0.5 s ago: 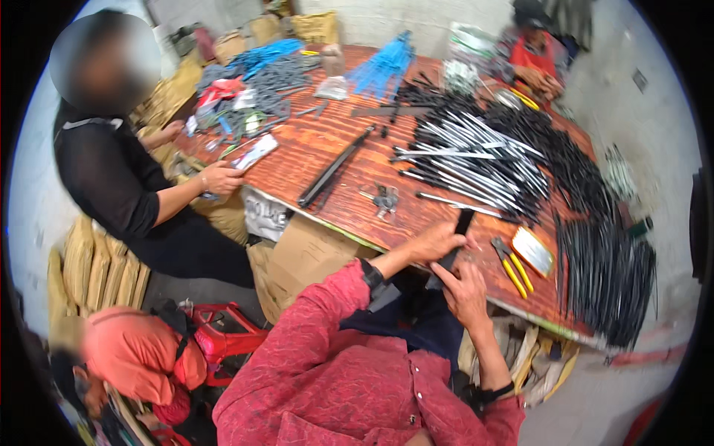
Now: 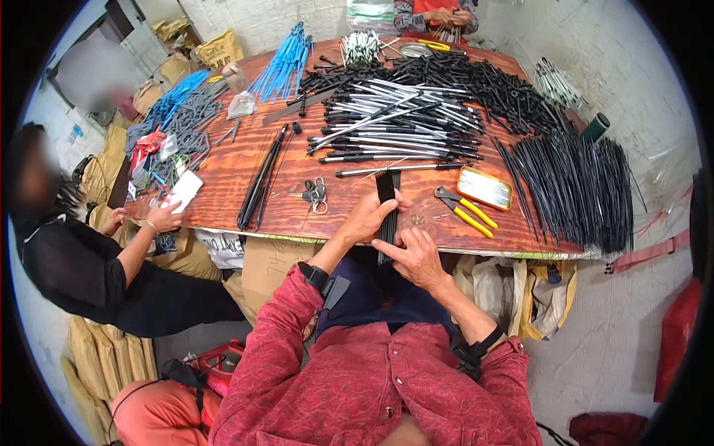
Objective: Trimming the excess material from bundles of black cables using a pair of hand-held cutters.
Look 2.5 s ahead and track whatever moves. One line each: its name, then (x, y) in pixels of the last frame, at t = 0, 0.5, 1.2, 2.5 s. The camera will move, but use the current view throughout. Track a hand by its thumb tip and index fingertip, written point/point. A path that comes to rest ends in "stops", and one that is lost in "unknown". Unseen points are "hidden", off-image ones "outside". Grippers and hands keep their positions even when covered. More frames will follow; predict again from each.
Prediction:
bundle of thin black rods: (387, 215) (380, 220) (380, 209) (373, 263)
left hand: (396, 198)/(402, 198) (388, 207)/(392, 207) (388, 196)/(392, 194) (385, 278)/(401, 254)
right hand: (398, 253)/(378, 239) (411, 190)/(398, 175) (416, 258)/(411, 255) (364, 298)/(355, 294)

